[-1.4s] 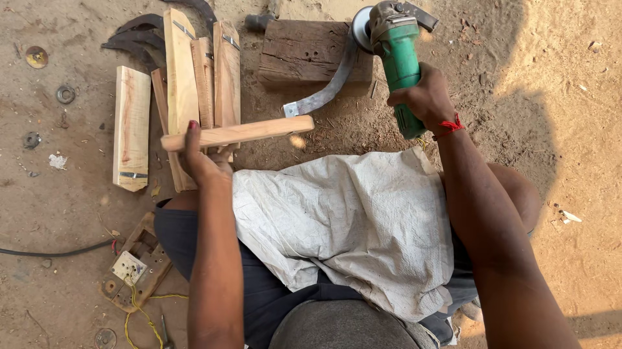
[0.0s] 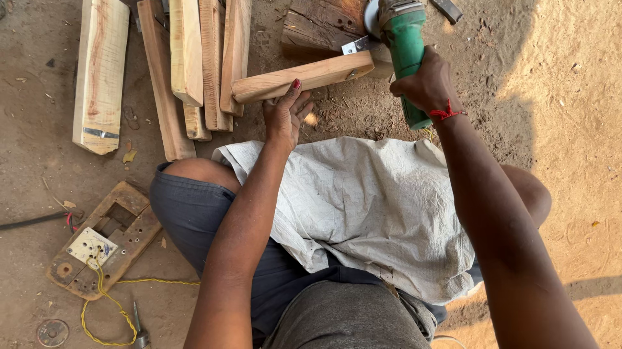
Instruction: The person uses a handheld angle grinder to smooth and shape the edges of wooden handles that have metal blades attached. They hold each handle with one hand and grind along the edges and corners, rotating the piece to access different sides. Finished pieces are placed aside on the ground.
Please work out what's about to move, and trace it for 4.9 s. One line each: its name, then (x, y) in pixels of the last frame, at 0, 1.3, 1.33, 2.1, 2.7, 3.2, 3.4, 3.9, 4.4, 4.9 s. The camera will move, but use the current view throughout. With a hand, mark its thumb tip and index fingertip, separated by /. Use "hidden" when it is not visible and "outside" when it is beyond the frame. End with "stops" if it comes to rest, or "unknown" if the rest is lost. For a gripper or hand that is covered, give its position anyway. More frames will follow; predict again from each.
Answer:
green angle grinder: (405, 47) (400, 63) (403, 63) (387, 59) (392, 50) (394, 47) (407, 40) (392, 63) (388, 59) (410, 56)
wooden handle with curved metal blade: (305, 77) (295, 77) (295, 78) (294, 76) (293, 77) (295, 74) (295, 71) (290, 78) (289, 88) (294, 79)
left hand: (300, 80)/(287, 79) (299, 77)/(293, 76) (299, 76)/(293, 76) (295, 77)/(292, 78) (294, 77)/(293, 79) (296, 65)/(300, 71) (287, 67)/(291, 71) (295, 61)/(283, 74) (273, 82)/(274, 87) (288, 71)/(278, 73)
right hand: (397, 95)/(415, 67) (404, 108)/(420, 79) (403, 108)/(421, 79) (387, 100)/(405, 72) (390, 91)/(408, 64) (396, 89)/(414, 62) (396, 86)/(418, 58) (391, 103)/(407, 75) (388, 103)/(405, 74) (398, 96)/(408, 74)

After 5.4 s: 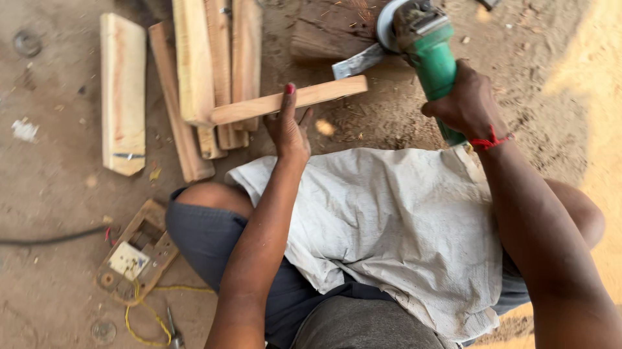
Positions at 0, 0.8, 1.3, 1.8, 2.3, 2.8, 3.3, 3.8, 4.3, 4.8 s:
green angle grinder: (433, 62) (419, 77) (440, 47) (441, 18) (454, 9) (463, 31) (446, 48) (444, 65) (443, 74) (430, 84)
wooden handle with curved metal blade: (291, 100) (273, 104) (274, 107) (274, 107) (276, 104) (274, 100) (277, 97) stops
left hand: (293, 91)/(276, 93) (284, 94)/(278, 95) (282, 96)/(281, 94) (281, 96)/(280, 95) (284, 93)/(281, 91) (284, 90)/(273, 90) (286, 85)/(279, 86) (291, 83)/(283, 83) stops
right hand: (427, 108)/(448, 78) (426, 123)/(438, 92) (442, 95)/(458, 63) (442, 64)/(465, 20) (443, 59)/(471, 31) (448, 78)/(475, 53) (438, 88)/(468, 57) (443, 107)/(470, 75) (437, 121)/(463, 91) (428, 128)/(453, 98)

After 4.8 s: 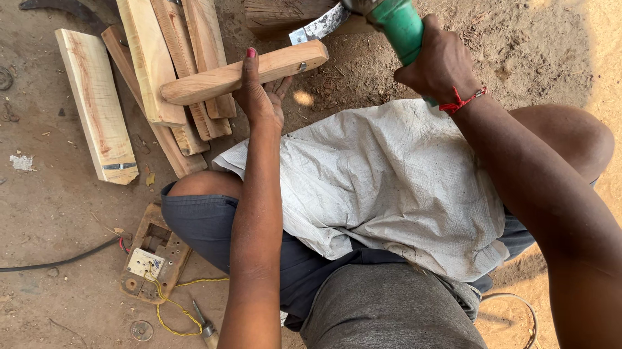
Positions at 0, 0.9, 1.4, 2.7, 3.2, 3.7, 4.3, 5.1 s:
green angle grinder: (401, 27) (404, 33) (413, 13) (396, 40) (378, 46) (397, 31) (361, 57) (395, 16)
wooden handle with curved metal blade: (247, 73) (247, 76) (248, 76) (250, 70) (249, 72) (250, 78) (220, 81) (215, 91)
left hand: (253, 56)/(251, 57) (253, 61)/(245, 67) (254, 61)/(245, 67) (258, 50)/(252, 54) (256, 52)/(253, 54) (272, 61)/(232, 69) (246, 63)/(202, 71) (227, 77)/(214, 77)
right hand: (407, 76)/(428, 36) (413, 73)/(431, 32) (411, 53)/(430, 11) (404, 83)/(419, 47) (391, 91)/(406, 54) (389, 84)/(407, 45) (374, 106)/(383, 65) (407, 63)/(423, 27)

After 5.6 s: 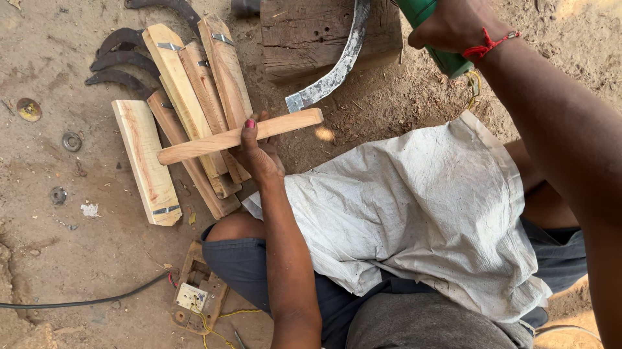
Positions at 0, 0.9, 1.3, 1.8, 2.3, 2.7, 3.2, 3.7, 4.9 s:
green angle grinder: (418, 9) (391, 57) (401, 19) (410, 23) (395, 65) (391, 78) (398, 44) (377, 84) (382, 66)
wooden handle with curved metal blade: (242, 136) (219, 134) (218, 139) (219, 135) (222, 133) (230, 128) (230, 127) (229, 135) (232, 146)
left hand: (251, 125)/(232, 119) (232, 124)/(208, 123) (227, 127)/(211, 127) (211, 123)/(216, 122) (217, 121)/(222, 117) (225, 111)/(232, 112) (241, 111)/(220, 119) (248, 119)/(212, 125) (259, 128)/(222, 127)
right hand: (415, 47)/outside (407, 105)/(415, 68) (411, 65)/(427, 26) (417, 70)/(432, 27) (417, 105)/(423, 66) (410, 121)/(417, 81) (406, 93)/(419, 53) (393, 131)/(403, 91) (390, 113)/(399, 70)

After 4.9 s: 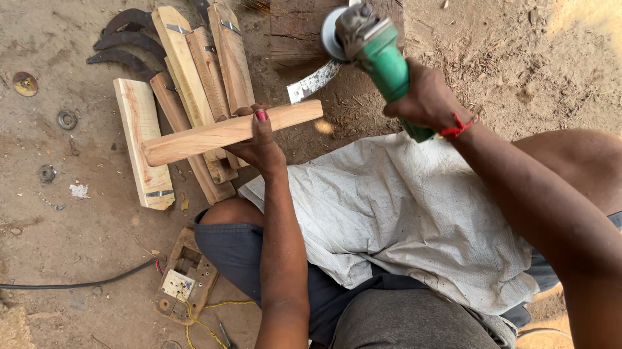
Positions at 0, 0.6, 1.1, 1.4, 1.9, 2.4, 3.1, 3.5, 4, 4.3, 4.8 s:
green angle grinder: (385, 66) (371, 83) (378, 76) (402, 28) (456, 5) (404, 30) (405, 35) (404, 37) (396, 58) (426, 19) (442, 11)
wooden handle with curved metal blade: (234, 131) (234, 131) (210, 126) (206, 125) (244, 123) (339, 132) (337, 132) (347, 147) (358, 163) (357, 177) (355, 181)
left hand: (262, 115)/(226, 113) (265, 117)/(236, 114) (237, 110)/(199, 111) (244, 113)/(204, 104) (201, 152)/(195, 99) (353, 163)/(346, 141) (349, 159)/(346, 144) (366, 176)/(351, 148) (386, 195)/(353, 160) (385, 212)/(349, 173) (388, 217)/(346, 175)
right hand: (390, 111)/(401, 71) (382, 132)/(390, 94) (389, 122)/(398, 87) (400, 71)/(412, 25) (449, 59)/(465, 16) (420, 74)/(426, 41) (420, 79)/(424, 42) (419, 81)/(424, 42) (421, 94)/(416, 50) (429, 65)/(443, 21) (437, 58)/(457, 14)

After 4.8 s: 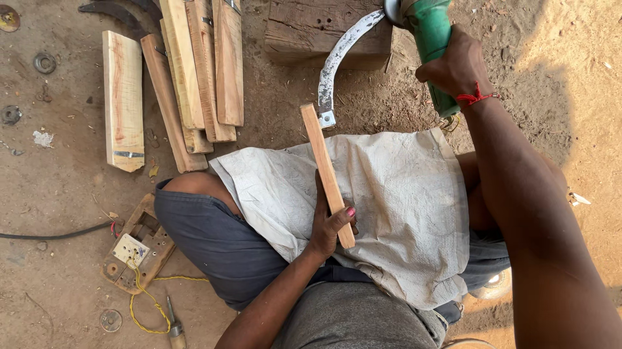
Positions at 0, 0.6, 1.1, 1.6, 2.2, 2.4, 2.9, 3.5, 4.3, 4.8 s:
green angle grinder: (431, 33) (418, 38) (420, 36) (382, 76) (376, 70) (377, 61) (397, 35) (451, 21) (410, 39) (362, 98)
wooden handle with curved metal blade: (327, 174) (333, 176) (334, 176) (298, 148) (298, 144) (304, 150) (316, 159) (287, 153) (213, 117) (219, 117)
left hand: (351, 211)/(320, 169) (347, 201)/(327, 169) (344, 202)/(330, 170) (305, 178)/(303, 153) (301, 167)/(307, 157) (306, 172)/(315, 168) (315, 178)/(334, 179) (284, 242)/(251, 159) (210, 113)/(202, 101) (213, 108)/(216, 106)
right hand: (421, 75)/(444, 39) (417, 80)/(435, 47) (417, 78)/(436, 46) (400, 111)/(394, 76) (394, 110)/(389, 67) (392, 104)/(394, 64) (404, 79)/(416, 42) (432, 59)/(449, 36) (410, 83)/(424, 47) (372, 142)/(378, 105)

